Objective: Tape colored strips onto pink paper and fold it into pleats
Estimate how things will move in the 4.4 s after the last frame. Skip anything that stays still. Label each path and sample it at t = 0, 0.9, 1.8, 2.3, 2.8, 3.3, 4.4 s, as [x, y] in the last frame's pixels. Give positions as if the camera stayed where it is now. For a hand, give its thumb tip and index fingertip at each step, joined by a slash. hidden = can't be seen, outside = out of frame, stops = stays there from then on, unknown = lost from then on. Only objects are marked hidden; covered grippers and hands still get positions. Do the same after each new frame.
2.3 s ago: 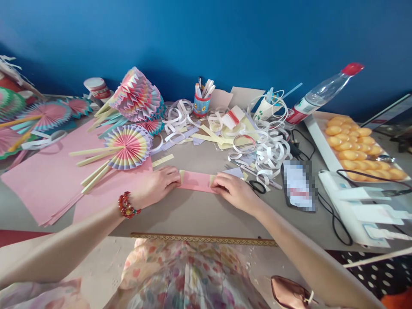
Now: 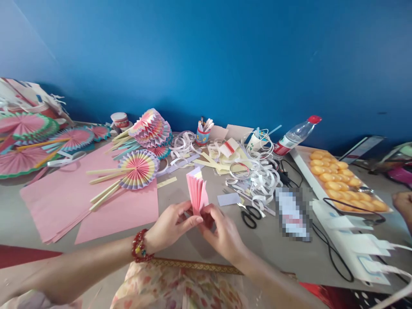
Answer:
pleated pink paper with colored strips: [197, 194] [204, 204] [199, 215] [198, 219] [199, 226] [198, 224] [202, 226]
left hand: [203, 218]/[200, 220] [189, 209]/[187, 210] [195, 213]/[196, 211] [195, 214]/[196, 215] [198, 222]/[194, 224] [197, 220]/[195, 221] [190, 222]/[193, 223]
right hand: [200, 222]/[202, 219] [211, 213]/[203, 207] [208, 213]/[208, 215] [204, 216]/[211, 223] [208, 219]/[213, 230] [205, 220]/[208, 229] [214, 223]/[213, 225]

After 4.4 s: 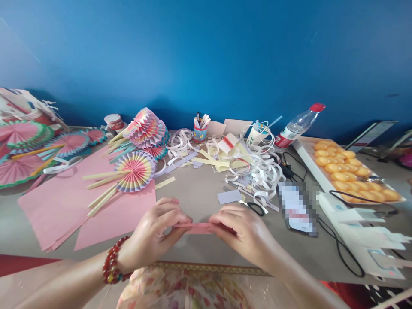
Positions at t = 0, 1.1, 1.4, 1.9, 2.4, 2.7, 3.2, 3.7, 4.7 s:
pleated pink paper with colored strips: [200, 228] [207, 225] [207, 227] [207, 228] [213, 225] [211, 226] [211, 228] [213, 228] [199, 210]
left hand: [186, 225]/[190, 226] [192, 221]/[200, 228] [192, 221]/[199, 226] [192, 223]/[200, 229] [197, 220]/[205, 228] [195, 221]/[204, 230] [200, 225]/[210, 227] [202, 222]/[212, 224] [179, 211]/[183, 208]
right hand: [211, 225]/[211, 227] [213, 227]/[213, 227] [218, 227]/[217, 229] [219, 226]/[219, 236] [219, 229]/[218, 227] [222, 230]/[221, 231] [220, 229]/[221, 238] [221, 227]/[224, 238] [220, 216]/[214, 215]

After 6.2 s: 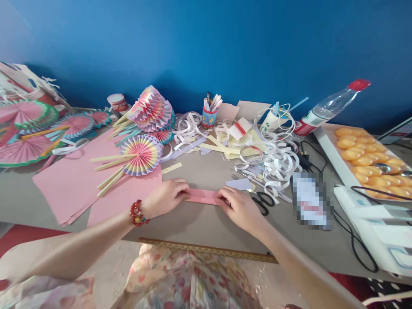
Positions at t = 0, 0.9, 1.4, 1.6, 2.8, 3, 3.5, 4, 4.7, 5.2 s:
pleated pink paper with colored strips: [203, 197] [204, 197] [203, 196] [203, 197] [206, 197] [206, 196] [206, 197] [205, 195] [206, 193] [207, 173]
left hand: [190, 193]/[187, 198] [191, 194]/[186, 199] [191, 195]/[184, 201] [191, 195]/[185, 201] [191, 194]/[186, 200] [190, 194]/[186, 200] [189, 194]/[188, 198] [187, 194]/[189, 193] [178, 194]/[180, 197] [210, 193]/[209, 195]
right hand: [219, 198]/[219, 202] [217, 198]/[219, 201] [217, 199]/[219, 202] [219, 198]/[221, 202] [222, 200]/[227, 203] [222, 200]/[227, 203] [224, 201]/[224, 202] [225, 202]/[222, 204] [225, 201]/[222, 202] [210, 205]/[209, 201]

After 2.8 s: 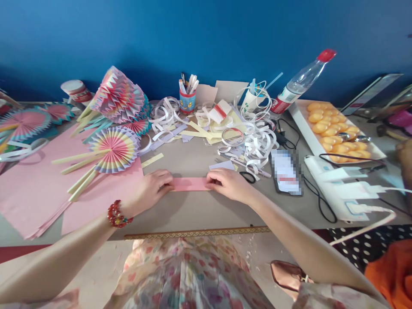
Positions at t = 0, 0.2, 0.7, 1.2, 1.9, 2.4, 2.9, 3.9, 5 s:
pleated pink paper with colored strips: [190, 184] [190, 184] [190, 184] [189, 183] [190, 180] [187, 160] [196, 160] [192, 171] [187, 185]
left hand: [174, 184]/[170, 190] [173, 183]/[170, 190] [172, 184]/[172, 188] [170, 184]/[173, 183] [158, 185]/[162, 188] [191, 179]/[192, 182] [177, 172]/[180, 174] [172, 171]/[177, 172] [170, 190]/[172, 190]
right hand: [206, 184]/[211, 187] [206, 184]/[211, 187] [208, 185]/[208, 186] [209, 186]/[207, 188] [209, 185]/[206, 186] [193, 191]/[191, 187] [203, 174]/[195, 158] [208, 171]/[207, 173] [206, 187]/[204, 190]

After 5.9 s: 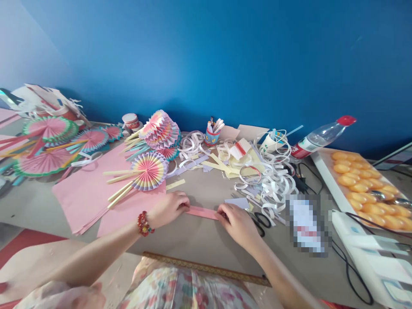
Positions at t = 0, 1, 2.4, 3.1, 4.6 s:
left hand: [189, 206]/[187, 212] [189, 202]/[188, 206] [190, 205]/[189, 208] [188, 205]/[195, 208] [187, 205]/[195, 207]

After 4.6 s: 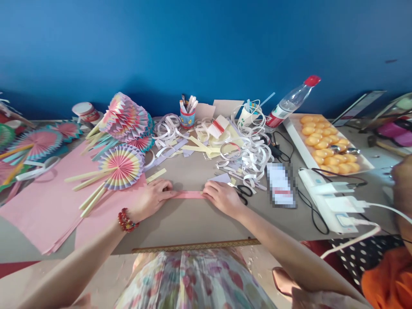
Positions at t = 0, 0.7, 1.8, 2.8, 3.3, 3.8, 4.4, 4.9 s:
pleated pink paper with colored strips: [189, 195] [187, 195] [188, 200] [187, 204] stops
left hand: [171, 194]/[180, 194] [163, 197]/[179, 193] [170, 197]/[174, 196] [168, 208]/[172, 207] [167, 206]/[171, 207] [168, 201]/[166, 205] stops
right hand: [204, 193]/[204, 195] [209, 198]/[200, 196] [204, 201]/[205, 198] [206, 207]/[204, 211] [206, 208]/[205, 210] [207, 203]/[206, 207] stops

